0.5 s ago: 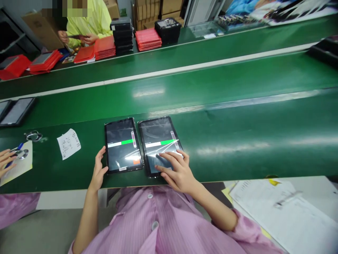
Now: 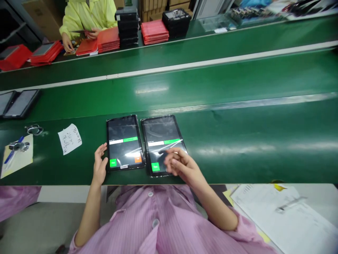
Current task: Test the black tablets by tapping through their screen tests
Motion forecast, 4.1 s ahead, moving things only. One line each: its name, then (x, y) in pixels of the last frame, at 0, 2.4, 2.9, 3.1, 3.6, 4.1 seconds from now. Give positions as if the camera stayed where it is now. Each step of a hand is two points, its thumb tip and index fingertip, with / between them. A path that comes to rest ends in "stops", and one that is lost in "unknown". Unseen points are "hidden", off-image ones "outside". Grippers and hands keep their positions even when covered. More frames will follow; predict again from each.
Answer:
black tablet in clear film: (164, 145) (162, 142) (181, 142) (185, 141) (180, 142) (126, 140)
left hand: (107, 156)/(103, 145) (157, 155)/(146, 142) (172, 145)/(160, 136) (177, 152)/(162, 141) (168, 150)/(157, 140) (108, 148)/(102, 134)

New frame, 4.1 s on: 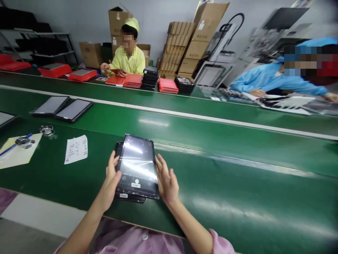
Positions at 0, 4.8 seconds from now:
black tablet in clear film: (138, 166) (207, 131)
right hand: (172, 167)/(158, 155) (163, 161)/(160, 168)

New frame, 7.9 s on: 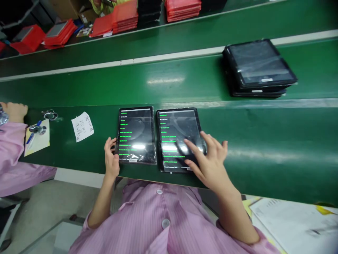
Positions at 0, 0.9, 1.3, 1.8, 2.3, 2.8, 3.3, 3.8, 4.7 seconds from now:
black tablet in clear film: (136, 135) (136, 135) (136, 135) (136, 135) (136, 135) (136, 135) (136, 135) (133, 139) (133, 142)
left hand: (117, 154)/(113, 137) (116, 148)/(116, 128) (136, 115)/(136, 105) (146, 108)/(145, 113) (146, 112)/(145, 113) (144, 115)/(147, 111) (150, 104)/(152, 113) (150, 96)/(147, 108) (152, 110)/(155, 112)
right hand: (186, 157)/(184, 141) (190, 153)/(190, 134) (180, 143)/(177, 127) (206, 103)/(188, 105) (206, 107)/(186, 112) (211, 105)/(189, 113) (217, 101)/(196, 103) (217, 99)/(198, 101) (234, 94)/(204, 103)

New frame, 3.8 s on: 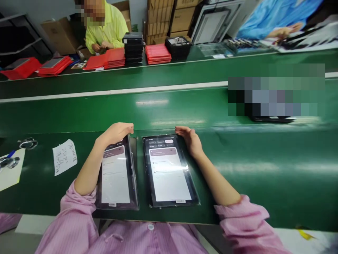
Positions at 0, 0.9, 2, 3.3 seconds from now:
left hand: (134, 126)/(132, 135) (138, 137)/(141, 137) (126, 131)/(129, 127) (124, 157)/(135, 147)
right hand: (191, 128)/(177, 129) (202, 127)/(181, 132) (183, 134)/(182, 127) (180, 159)/(182, 151)

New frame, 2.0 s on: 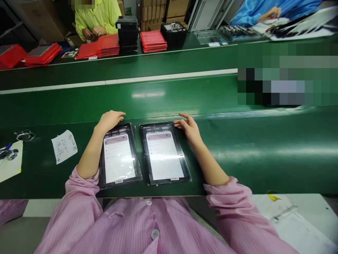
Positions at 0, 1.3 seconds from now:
left hand: (124, 121)/(127, 117) (124, 145)/(133, 136)
right hand: (178, 121)/(177, 115) (175, 143)/(177, 137)

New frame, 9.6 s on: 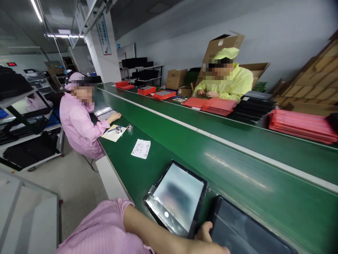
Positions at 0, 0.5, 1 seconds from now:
black tablet in clear film: (176, 198) (176, 198) (149, 201)
black tablet in clear film: (248, 233) (208, 212) (181, 203)
left hand: outside/(211, 225) (171, 199)/(176, 181) (164, 172)/(168, 165)

